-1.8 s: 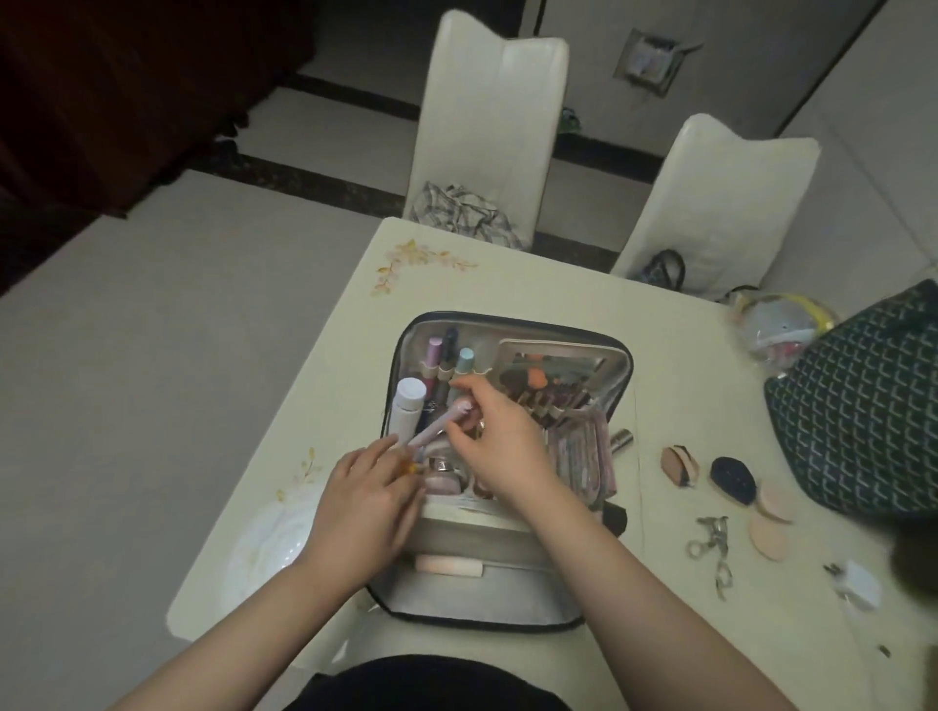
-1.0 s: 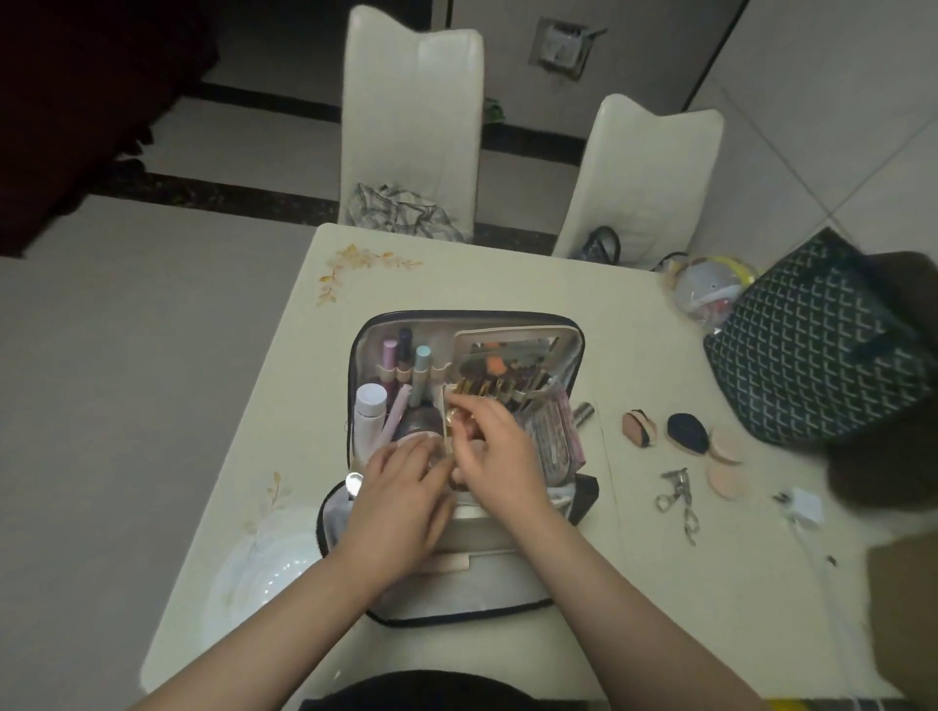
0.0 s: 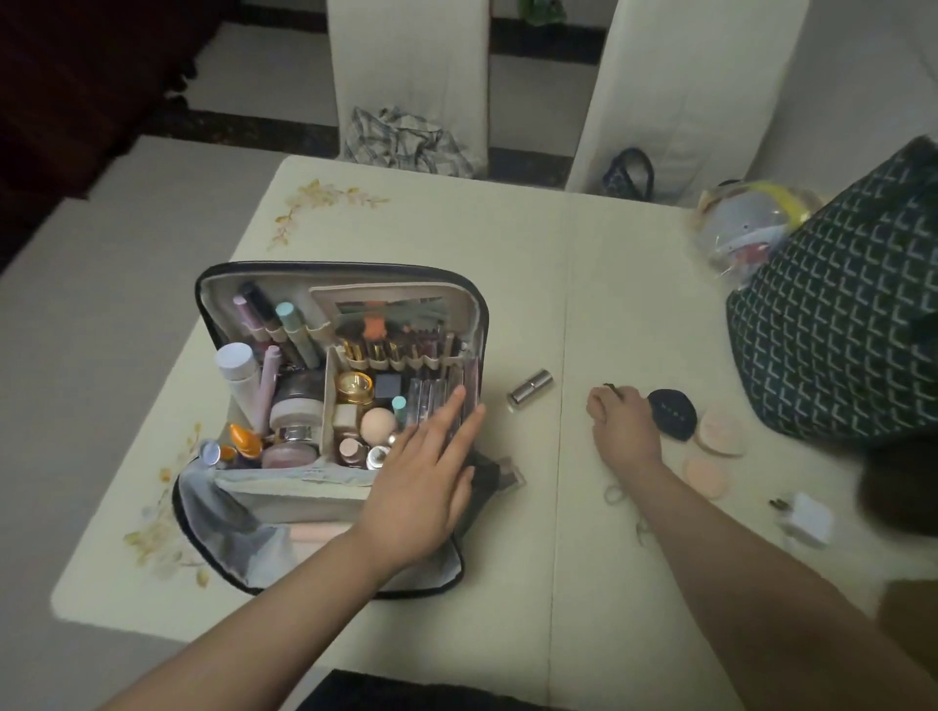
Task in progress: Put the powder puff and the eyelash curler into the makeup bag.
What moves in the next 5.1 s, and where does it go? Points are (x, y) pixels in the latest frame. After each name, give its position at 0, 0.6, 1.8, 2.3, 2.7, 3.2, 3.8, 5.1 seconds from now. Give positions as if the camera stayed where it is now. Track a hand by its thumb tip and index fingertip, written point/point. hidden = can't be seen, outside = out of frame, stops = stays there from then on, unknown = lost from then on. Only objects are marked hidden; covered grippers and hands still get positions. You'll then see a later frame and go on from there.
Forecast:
peach powder puff with black strap: (613, 400) (446, 409) (221, 498) hidden hidden hidden hidden hidden
navy-backed powder puff: (673, 413) (673, 413) (673, 413) (673, 413) (668, 404) (656, 405) (576, 416) (317, 496)
left hand: (468, 467)/(475, 410) (355, 528)/(370, 474) (213, 538)/(264, 508) (271, 537)/(286, 510) (447, 549)/(463, 458) (475, 535)/(474, 426) (410, 580)/(423, 492) (229, 611)/(278, 528)
right hand: (611, 420)/(600, 410) (489, 416)/(467, 399) (259, 497)/(262, 490) (280, 531)/(275, 482) (621, 418)/(632, 407) (659, 424)/(656, 397) (586, 426)/(564, 382) (308, 497)/(312, 490)

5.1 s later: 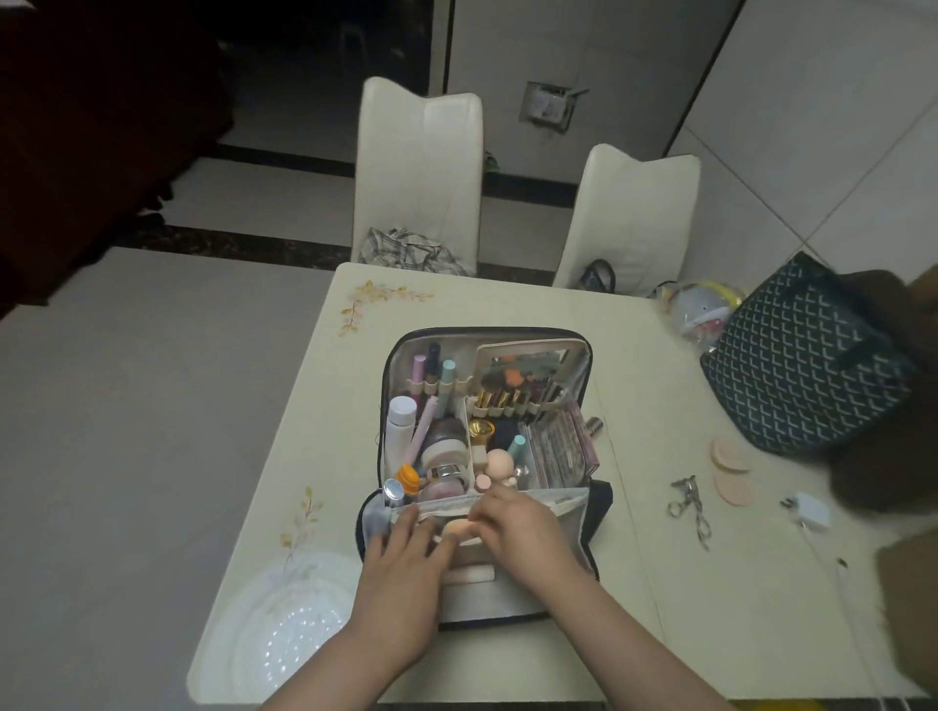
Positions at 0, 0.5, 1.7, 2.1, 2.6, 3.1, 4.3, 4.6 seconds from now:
navy-backed powder puff: (460, 529) hidden (481, 525) hidden hidden hidden hidden hidden
peach powder puff with ribbon: (730, 456) (730, 456) (700, 416) (537, 486) (522, 521) hidden hidden (571, 514)
round peach powder puff: (733, 488) (733, 488) (733, 488) (733, 488) (733, 488) (733, 488) (703, 467) (568, 487)
left hand: (415, 639)/(451, 551) (542, 603)/(545, 524) (597, 570)/(596, 502) (509, 578)/(499, 531) (489, 605)/(502, 560) (552, 575)/(546, 556) (602, 587)/(567, 541) (541, 583)/(529, 551)
right hand: (475, 519)/(471, 516) (584, 501)/(567, 496) (712, 414)/(697, 405) (549, 490)/(531, 468) (549, 538)/(526, 511) (620, 516)/(603, 499) (705, 469)/(702, 462) (578, 488)/(565, 481)

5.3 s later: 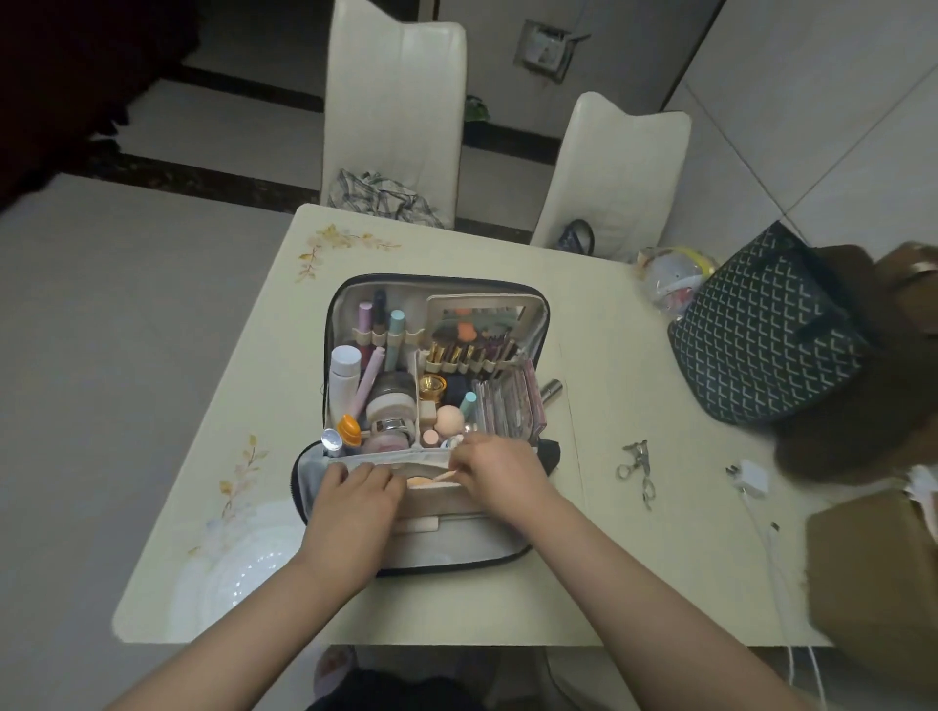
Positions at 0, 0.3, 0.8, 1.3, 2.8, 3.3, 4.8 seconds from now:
left hand: (344, 572)/(381, 520) (416, 492)/(443, 470) (393, 484)/(410, 474) (374, 537)/(391, 520) (497, 489)/(502, 471) (453, 476)/(461, 473) (301, 445)/(322, 454)
right hand: (454, 460)/(447, 456) (459, 462)/(458, 459) (447, 471)/(436, 470) (451, 477)/(435, 475) (523, 465)/(521, 459) (522, 473)/(512, 467) (479, 467)/(472, 462)

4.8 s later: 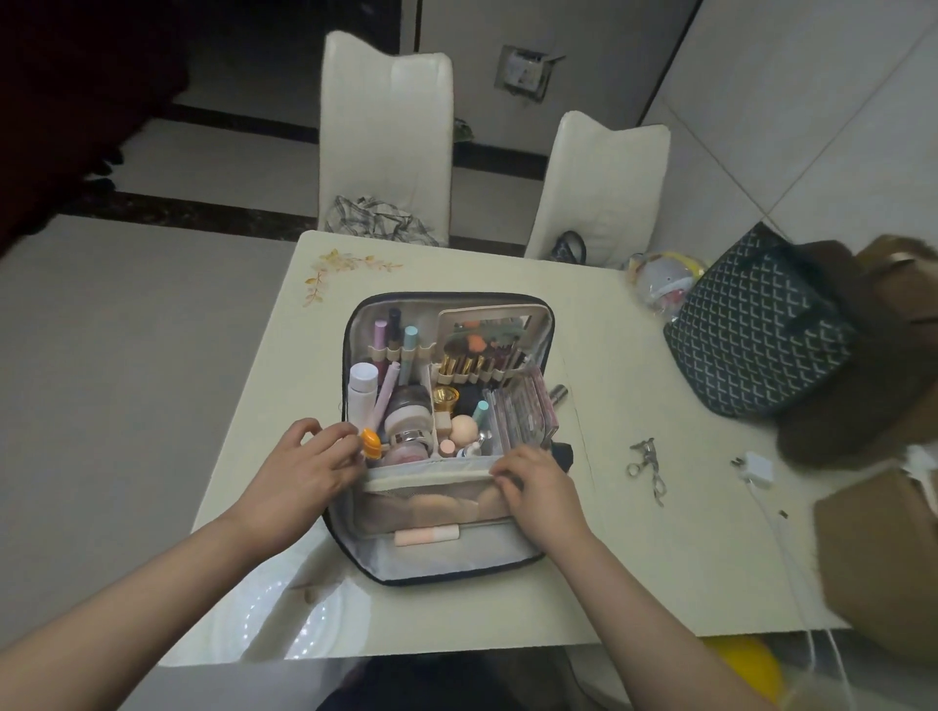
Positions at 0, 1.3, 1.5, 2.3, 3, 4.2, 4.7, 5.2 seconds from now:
metal eyelash curler: (646, 466) (621, 466) (620, 420) (431, 372) stops
small clear square compact: hidden (578, 457) (578, 457) hidden hidden (567, 457) (489, 399) (385, 418)
left hand: (330, 460)/(349, 468) (547, 506)/(535, 454) (547, 507)/(539, 452) (447, 436)/(426, 407) (446, 441)/(430, 418) (522, 502)/(508, 458) (413, 463)/(386, 458) (382, 489)/(379, 460)
right hand: (499, 472)/(492, 469) (624, 458)/(625, 446) (621, 402)/(636, 394) (433, 372)/(428, 358) (442, 373)/(439, 356) (557, 464)/(556, 461) (486, 409)/(474, 387) (381, 424)/(388, 416)

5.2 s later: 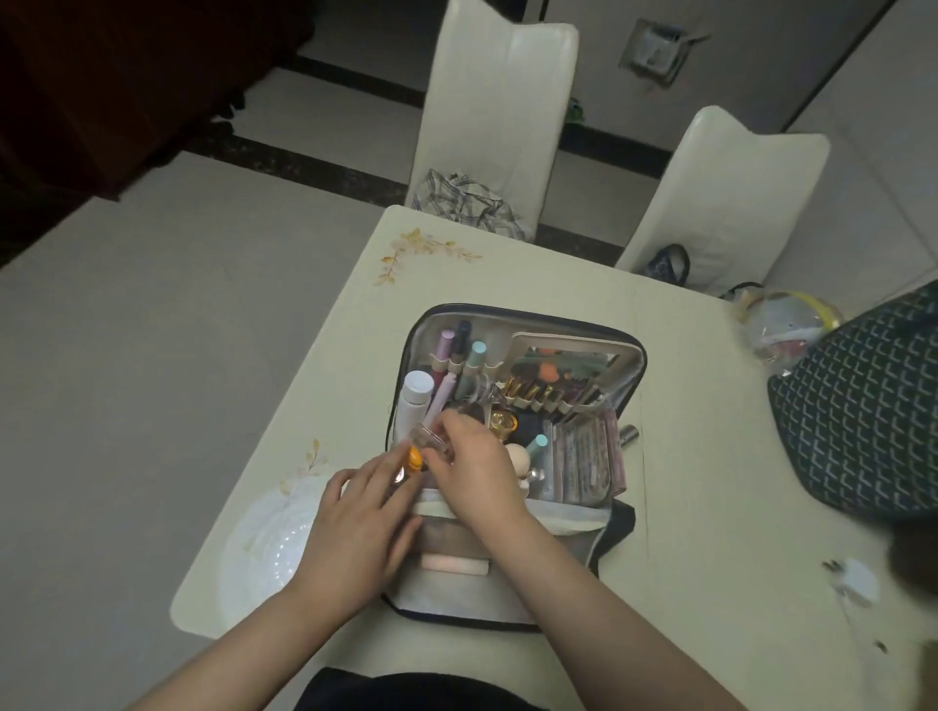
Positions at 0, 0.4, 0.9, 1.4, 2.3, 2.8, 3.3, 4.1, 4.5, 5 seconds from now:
silver lipstick: (627, 435) (627, 435) (623, 440) (619, 444) (595, 438) (516, 451) (512, 464) stops
peach lip gloss tube: (454, 564) (454, 564) (454, 564) (454, 564) (454, 564) (454, 564) (454, 564) (442, 572) (560, 482) (548, 432)
left hand: (412, 516)/(415, 479) (401, 519)/(413, 468) (488, 515)/(497, 466) (575, 535)/(548, 499) (555, 538)/(534, 499) (504, 547)/(504, 507) (409, 552)/(453, 517) (408, 560)/(445, 515) (377, 593)/(436, 529) (406, 519)/(427, 483)
right hand: (425, 443)/(434, 435) (429, 469)/(437, 472) (593, 431)/(587, 425) (610, 455)/(618, 428) (587, 468)/(592, 414) (510, 478)/(509, 419) (507, 489)/(507, 478) (458, 635)/(460, 604) (551, 498)/(557, 465) (549, 431)/(564, 429)

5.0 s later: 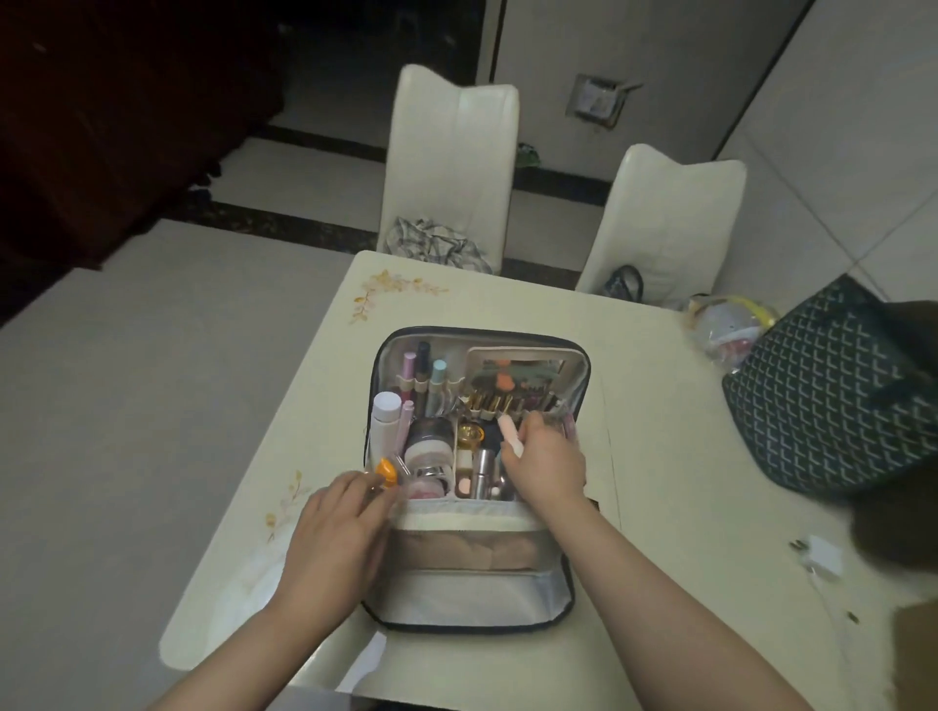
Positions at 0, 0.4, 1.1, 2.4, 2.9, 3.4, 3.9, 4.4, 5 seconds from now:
slim lilac cosmetic tube: (403, 427) (403, 427) hidden (493, 423) stops
small clear square compact: (402, 468) (402, 468) (402, 468) (402, 468) (402, 468) (399, 457) (424, 426) (412, 412) hidden
left hand: (381, 525)/(399, 490) (369, 485)/(360, 495) (398, 428)/(407, 403) (388, 478)/(400, 476) (386, 482)/(381, 476) (383, 492)/(384, 474) (383, 481)/(391, 452) (387, 483)/(388, 473) (366, 495)/(364, 475)
right hand: (511, 435)/(525, 433) (496, 436)/(506, 443) (515, 451)/(520, 431) (521, 424)/(518, 422) (514, 443)/(514, 432) (399, 455)/(398, 451) (432, 425)/(431, 420) (419, 430)/(417, 416) (440, 452)/(430, 425)

